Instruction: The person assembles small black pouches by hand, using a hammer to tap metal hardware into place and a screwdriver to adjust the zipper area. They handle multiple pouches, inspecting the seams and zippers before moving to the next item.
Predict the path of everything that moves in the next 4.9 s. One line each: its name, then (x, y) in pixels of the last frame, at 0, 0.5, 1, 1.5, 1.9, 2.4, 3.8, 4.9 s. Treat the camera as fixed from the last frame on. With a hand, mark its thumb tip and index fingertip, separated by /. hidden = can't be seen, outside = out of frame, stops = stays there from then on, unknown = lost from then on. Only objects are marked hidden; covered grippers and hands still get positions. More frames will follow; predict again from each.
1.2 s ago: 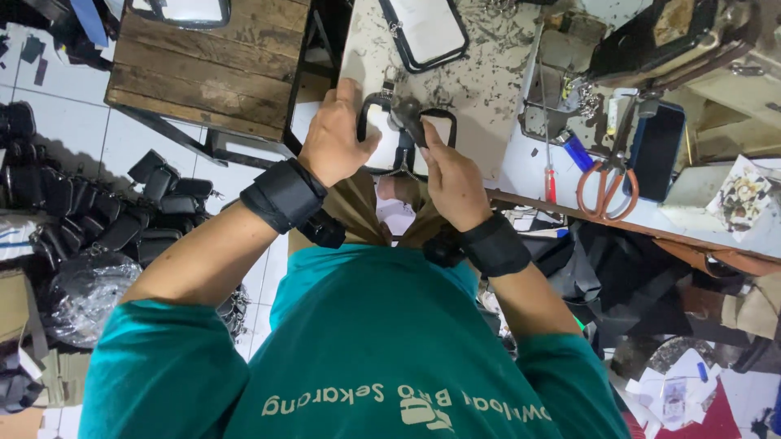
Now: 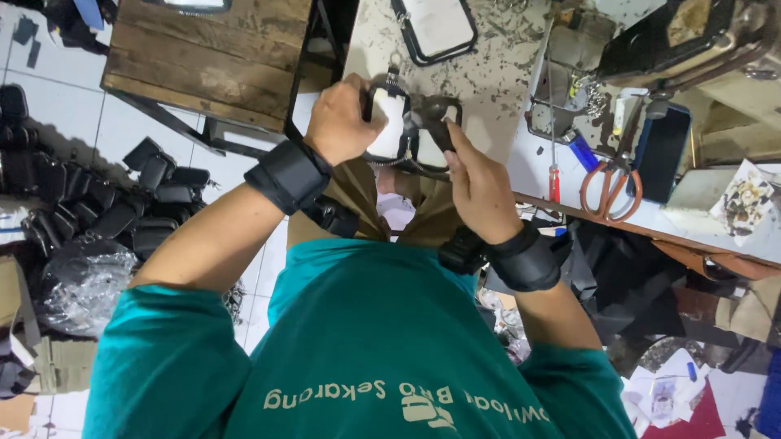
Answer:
metal hammer: (434, 123) (413, 143) (427, 140) (426, 146) (430, 133) (532, 91) (544, 81) (544, 81)
black panel with white backing: (436, 23) (436, 23) (436, 23) (436, 23) (436, 23) (436, 23) outside outside
left hand: (379, 117)/(367, 104) (382, 121)/(368, 108) (380, 120)/(366, 108) (378, 114)/(362, 111) (377, 125)/(364, 107) (430, 68)/(417, 26) (434, 46)/(426, 48) outside
right hand: (448, 163)/(450, 123) (436, 185)/(429, 147) (447, 182)/(445, 142) (448, 184)/(444, 146) (452, 167)/(447, 133) (536, 131)/(540, 105) (500, 103)/(490, 84) (471, 92)/(463, 70)

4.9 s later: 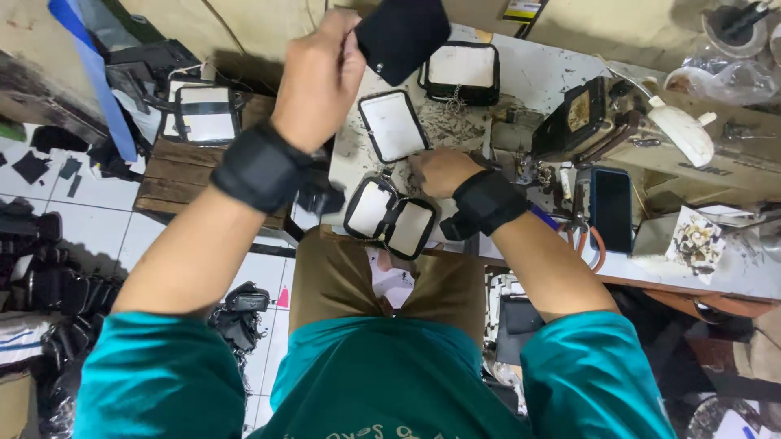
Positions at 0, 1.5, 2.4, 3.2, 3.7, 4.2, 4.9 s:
black zippered pouch with white lining: (389, 218) (416, 203) (417, 208) (412, 211) stops
black panel with white backing: (403, 34) (411, 247) stops
left hand: (350, 46)/(361, 38) (358, 187)/(366, 157) (343, 195)/(367, 167) (346, 196)/(370, 168) (355, 201)/(369, 176) (338, 196)/(365, 173) (347, 202)/(368, 175)
right hand: (423, 180)/(416, 164) (462, 216)/(480, 183) (455, 220)/(476, 192) (449, 221)/(468, 196) (445, 221)/(462, 196) stops

